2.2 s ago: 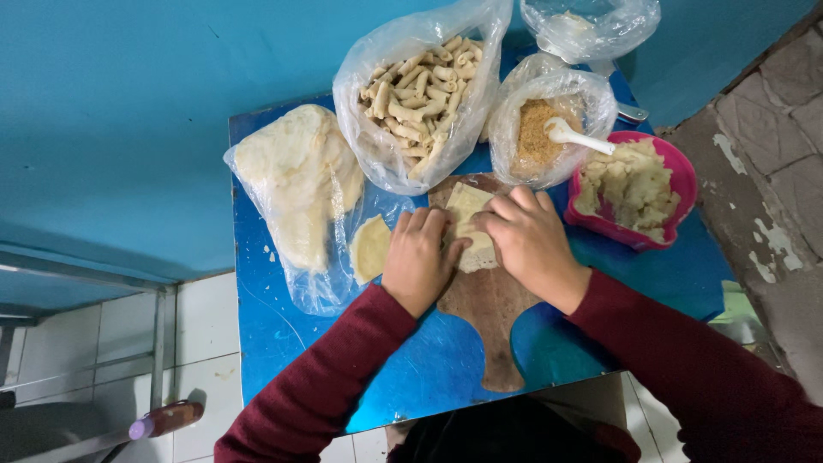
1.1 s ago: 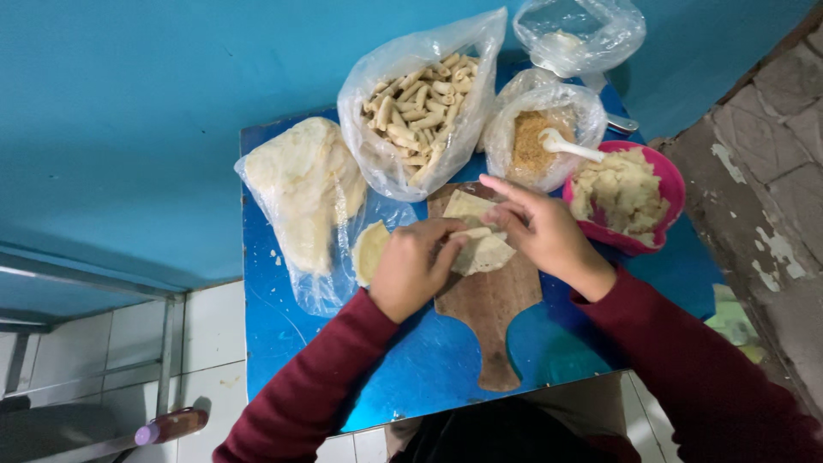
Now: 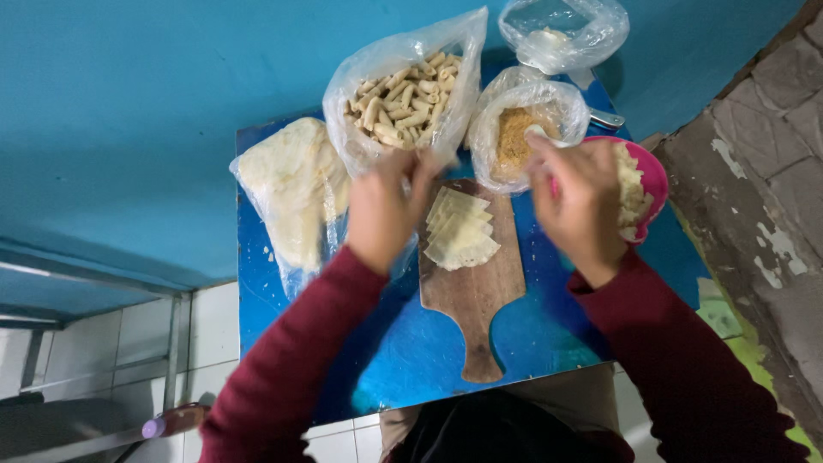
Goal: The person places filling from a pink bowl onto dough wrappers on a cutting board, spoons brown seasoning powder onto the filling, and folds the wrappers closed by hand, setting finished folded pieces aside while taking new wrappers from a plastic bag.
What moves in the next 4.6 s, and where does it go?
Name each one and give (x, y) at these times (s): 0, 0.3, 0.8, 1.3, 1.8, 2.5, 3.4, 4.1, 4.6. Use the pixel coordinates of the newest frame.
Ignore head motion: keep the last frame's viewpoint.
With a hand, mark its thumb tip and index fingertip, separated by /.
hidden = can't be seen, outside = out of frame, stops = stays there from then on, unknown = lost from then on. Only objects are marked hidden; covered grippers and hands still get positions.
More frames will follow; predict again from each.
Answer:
white plastic spoon: (543, 136) (553, 142) (549, 140) (553, 114) (555, 126) (499, 218) (531, 153) (525, 159) (525, 159)
left hand: (436, 161)/(425, 158) (437, 181)/(415, 173) (451, 247)/(432, 240) (458, 250)/(438, 239) (458, 247)/(440, 238) (449, 247)/(432, 238) (446, 243)/(436, 240) (464, 250)/(466, 235) (459, 259)/(463, 240)
right hand: (532, 165)/(527, 139) (555, 148)/(569, 123) (533, 139)/(536, 122) (520, 92)/(533, 93) (555, 85)/(556, 100) (513, 207)/(510, 209) (520, 165)/(523, 145) (492, 248)/(495, 243) (486, 241)/(486, 224)

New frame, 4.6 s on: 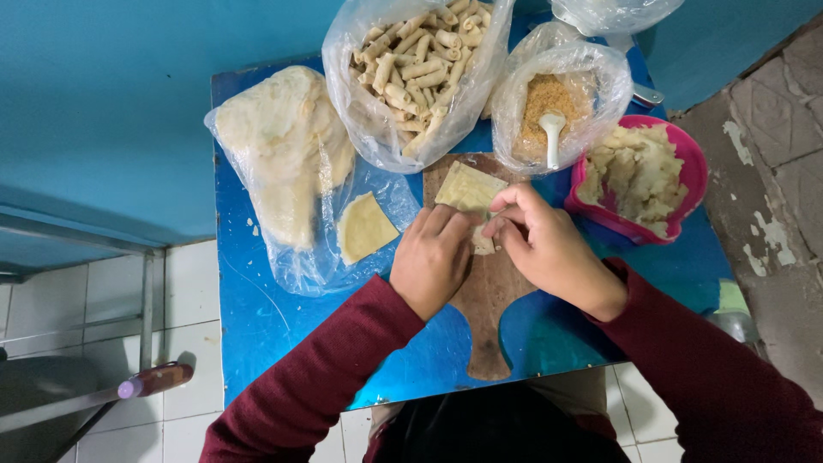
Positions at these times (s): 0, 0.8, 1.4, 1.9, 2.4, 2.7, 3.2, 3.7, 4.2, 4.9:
pale dough wrapper: (482, 234) (476, 227) (476, 223) (473, 220) (470, 219) (468, 220) (478, 223) (473, 215) (473, 207) (459, 191)
left hand: (467, 244)/(474, 223) (465, 245)/(466, 228) (468, 223)/(461, 211) (464, 228)/(463, 217) (456, 222)/(466, 213) (453, 229)/(465, 215) (457, 223)/(465, 213) (462, 215)/(463, 209) (462, 211)/(465, 201) (433, 206)/(438, 187)
right hand: (498, 225)/(499, 206) (488, 226)/(492, 221) (488, 225)/(492, 216) (487, 219)/(483, 214) (480, 221)/(478, 214) (480, 222)/(478, 213) (478, 229)/(482, 215) (484, 211)/(480, 206) (489, 207)/(481, 201) (485, 202)/(474, 192)

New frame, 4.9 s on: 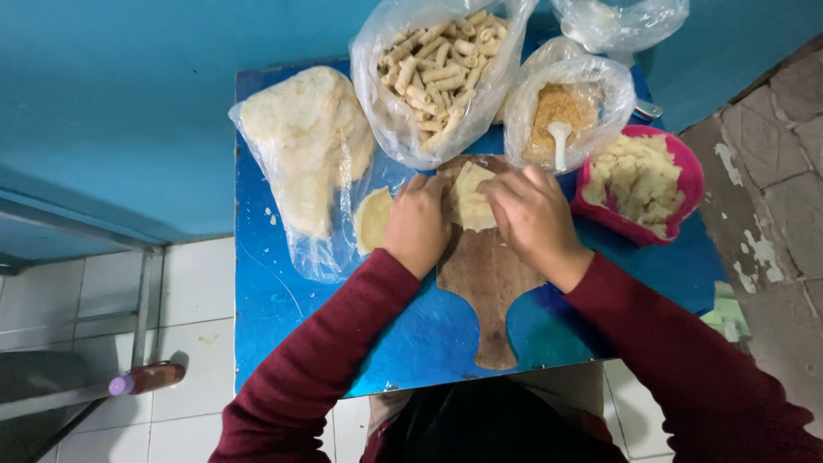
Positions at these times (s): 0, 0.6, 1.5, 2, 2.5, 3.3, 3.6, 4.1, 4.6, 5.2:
white plastic spoon: (559, 143) (559, 143) (559, 135) (586, 105) (588, 116) (595, 115) (584, 120) (572, 174) (519, 244) (578, 145)
pale dough wrapper: (469, 190) (480, 163) hidden hidden hidden hidden hidden hidden hidden hidden
pale dough wrapper: (476, 216) (476, 216) (499, 210) (499, 246) (493, 251) stops
pale dough wrapper: hidden hidden (506, 198) (513, 235) (502, 238) stops
pale dough wrapper: hidden hidden (499, 180) (503, 214) (493, 218) stops
left hand: (442, 205)/(448, 188) (453, 196)/(447, 183) (485, 187)/(477, 172) (478, 225)/(473, 215) (472, 237)/(465, 215) (457, 250)/(449, 241) (462, 245)/(454, 243) (462, 248)/(458, 238) (464, 249)/(461, 232) (467, 247)/(468, 231)
right hand: (493, 203)/(483, 192) (496, 176)/(489, 157) (567, 152)/(543, 152) (570, 99)/(576, 90) (593, 89)/(588, 90) (609, 91)/(599, 92) (597, 92)/(587, 95) (605, 170)/(594, 171) (555, 257)/(544, 247) (602, 167)/(595, 153)

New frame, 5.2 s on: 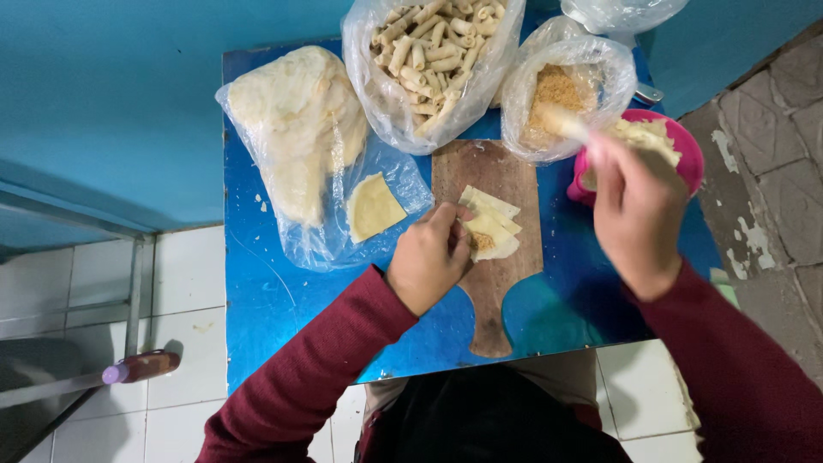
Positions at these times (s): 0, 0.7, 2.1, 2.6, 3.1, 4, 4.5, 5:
white plastic spoon: (577, 130) (552, 102) stops
pale dough wrapper: (490, 240) (491, 238) (483, 238) (482, 236) (481, 225) (477, 210) (473, 189) (484, 139)
left hand: (463, 235)/(464, 219) (477, 242)/(481, 220) (476, 244)/(473, 238) (474, 255)/(473, 239) (465, 234)/(474, 229) (469, 221)/(470, 214) (469, 225)/(463, 199) (469, 222)/(462, 201)
right hand: (601, 152)/(594, 138) (509, 250)/(514, 241) (490, 248)/(498, 239) (493, 248)/(490, 235) (490, 234)/(492, 223) (490, 219)/(484, 210) (501, 207)/(481, 181) (516, 140)/(497, 134)

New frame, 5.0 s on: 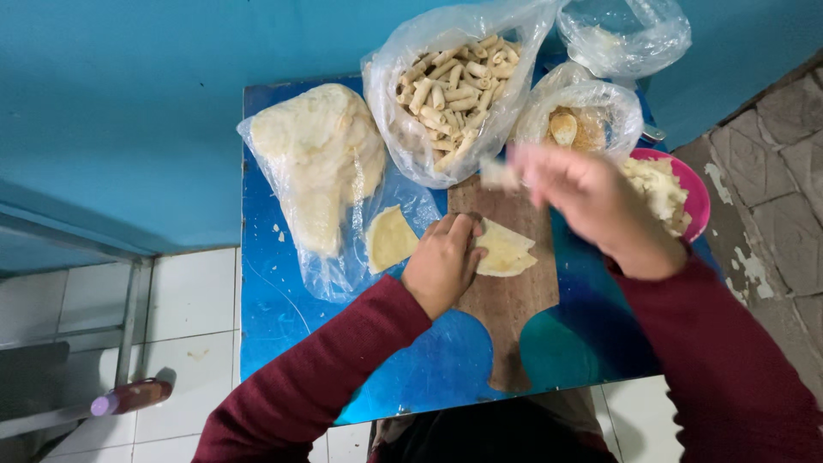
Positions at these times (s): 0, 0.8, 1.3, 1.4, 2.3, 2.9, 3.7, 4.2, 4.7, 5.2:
white plastic spoon: (563, 135) (567, 144) (588, 135) (589, 134) (600, 142) (530, 239) (530, 240) (535, 240) (600, 150) (579, 151)
left hand: (481, 251)/(474, 231) (479, 250)/(471, 243) (481, 249)/(473, 242) (481, 249)/(473, 242) (469, 244)/(469, 242) (472, 271)/(458, 265) (477, 264)/(469, 259) (481, 268)/(481, 256) (486, 267)/(487, 254) (491, 262)/(495, 249)
right hand: (529, 175)/(509, 169) (572, 166)/(576, 158) (595, 123)/(594, 120) (604, 119)/(601, 116) (644, 127)/(626, 130) (567, 230)/(558, 225) (566, 237)/(554, 229) (571, 228)/(561, 224) (628, 148)/(619, 143) (521, 264)/(532, 253)

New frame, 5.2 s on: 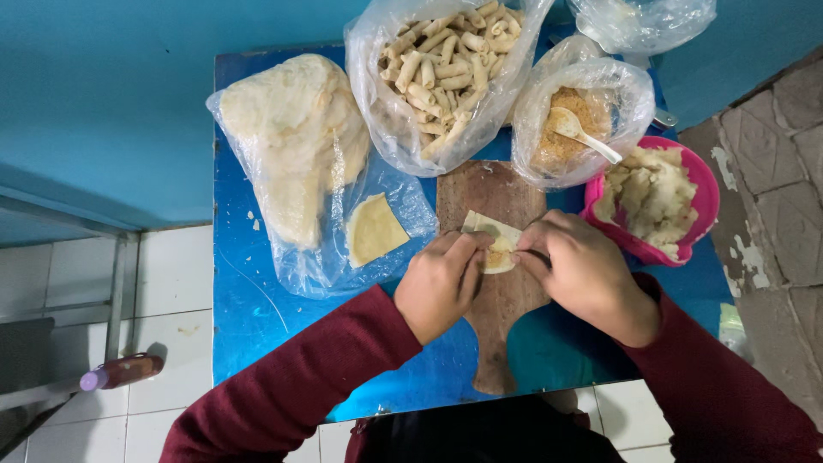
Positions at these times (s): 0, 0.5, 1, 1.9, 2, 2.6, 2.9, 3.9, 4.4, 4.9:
pale dough wrapper: (496, 255) (497, 254) (490, 249) (487, 248) (485, 246) (485, 247) (484, 243) (483, 233) (480, 220) (477, 212)
left hand: (482, 256)/(486, 242) (483, 259)/(490, 241) (476, 273)/(481, 260) (475, 248)/(468, 244) (475, 252)/(466, 243) (476, 261)/(467, 244) (468, 259)/(473, 246) (464, 255)/(474, 235) (465, 239)/(472, 223) (468, 244)/(450, 231)
right hand: (514, 257)/(527, 245) (510, 258)/(519, 237) (510, 254)/(508, 235) (496, 252)/(503, 245) (500, 249)/(505, 236) (492, 261)/(480, 240) (505, 250)/(489, 243) (511, 242)/(490, 227) (503, 237)/(487, 226) (503, 237)/(483, 209)

